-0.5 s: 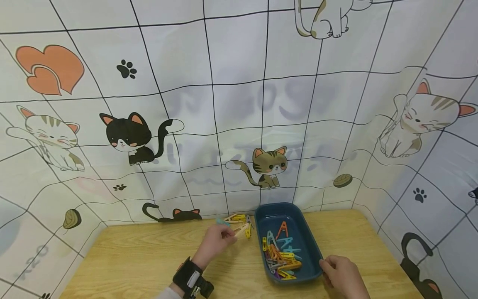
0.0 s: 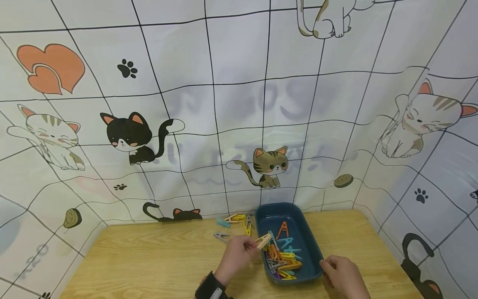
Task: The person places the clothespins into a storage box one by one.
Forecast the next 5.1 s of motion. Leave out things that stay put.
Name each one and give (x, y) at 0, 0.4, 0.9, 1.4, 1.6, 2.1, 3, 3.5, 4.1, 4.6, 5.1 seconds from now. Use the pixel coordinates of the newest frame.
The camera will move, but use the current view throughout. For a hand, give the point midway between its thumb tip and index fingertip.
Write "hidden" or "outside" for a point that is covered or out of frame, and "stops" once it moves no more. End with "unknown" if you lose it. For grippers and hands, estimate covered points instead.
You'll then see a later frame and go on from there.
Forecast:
beige clothespin: (264, 241) (277, 250) stops
gray clothespin: (221, 238) (221, 238) (221, 238) (222, 236) (222, 236) (223, 235) (223, 236) (222, 237) (235, 234) (253, 229) (265, 233)
left hand: (262, 250) (277, 253) (264, 248) (243, 241) (236, 240) (225, 240) (223, 243) (222, 244) (234, 243) (249, 239) (263, 244)

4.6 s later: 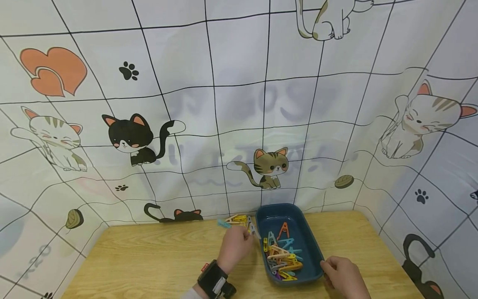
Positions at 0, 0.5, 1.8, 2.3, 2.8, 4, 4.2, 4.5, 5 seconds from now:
gray clothespin: (253, 230) (265, 234) (276, 266) stops
light blue clothespin: (224, 224) (224, 224) (224, 224) (224, 224) (224, 224) (226, 226) (226, 225) (227, 224) (235, 223)
left hand: (250, 240) (263, 244) (253, 239) (237, 229) (228, 222) (220, 222) (220, 225) (222, 229) (233, 230)

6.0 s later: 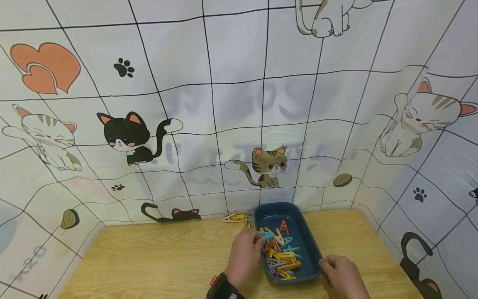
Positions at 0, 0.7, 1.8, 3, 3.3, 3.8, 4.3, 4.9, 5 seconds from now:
light blue clothespin: (267, 236) (275, 254) stops
left hand: (264, 242) (273, 246) (244, 226) (244, 227) (244, 228) (244, 231) (243, 236) (245, 233) (246, 233)

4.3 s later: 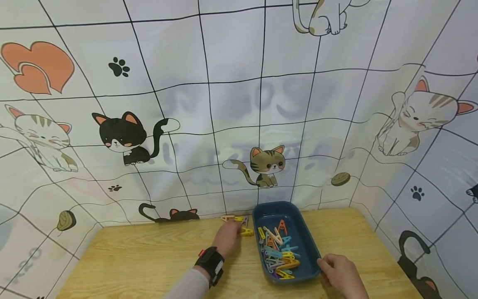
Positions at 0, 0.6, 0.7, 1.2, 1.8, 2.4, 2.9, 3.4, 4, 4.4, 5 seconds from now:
yellow clothespin: (246, 232) (246, 226) (247, 226) (257, 230) (272, 238) (273, 243) stops
left hand: (241, 235) (243, 233) (244, 233) (254, 237) (267, 244) (260, 239) (247, 227) (242, 225) (242, 226) stops

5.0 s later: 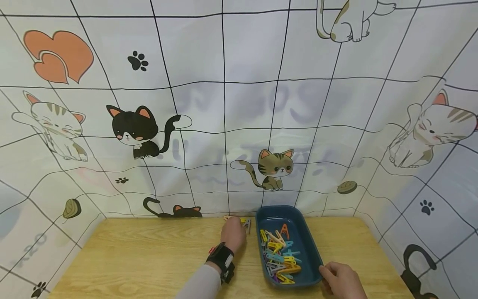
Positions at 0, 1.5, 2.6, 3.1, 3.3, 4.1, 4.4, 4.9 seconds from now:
gray clothespin: (248, 225) (270, 238) stops
beige clothespin: (227, 218) (227, 218) hidden hidden hidden hidden hidden (246, 219)
left hand: (243, 229) (264, 236) (244, 222) (238, 220) (237, 220) (234, 217) (237, 218) (248, 220)

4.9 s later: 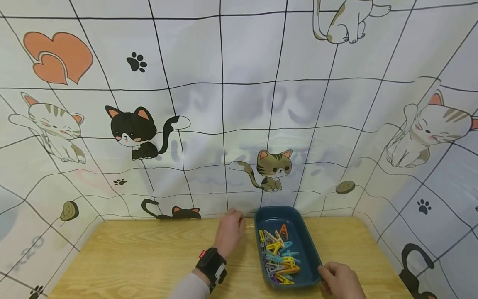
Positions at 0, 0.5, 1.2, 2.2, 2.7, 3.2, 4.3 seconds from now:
beige clothespin: (245, 220) (262, 233) (277, 240) (272, 250) stops
left hand: (247, 221) (263, 230) (275, 241) (244, 226) (240, 226) (239, 229) (244, 230)

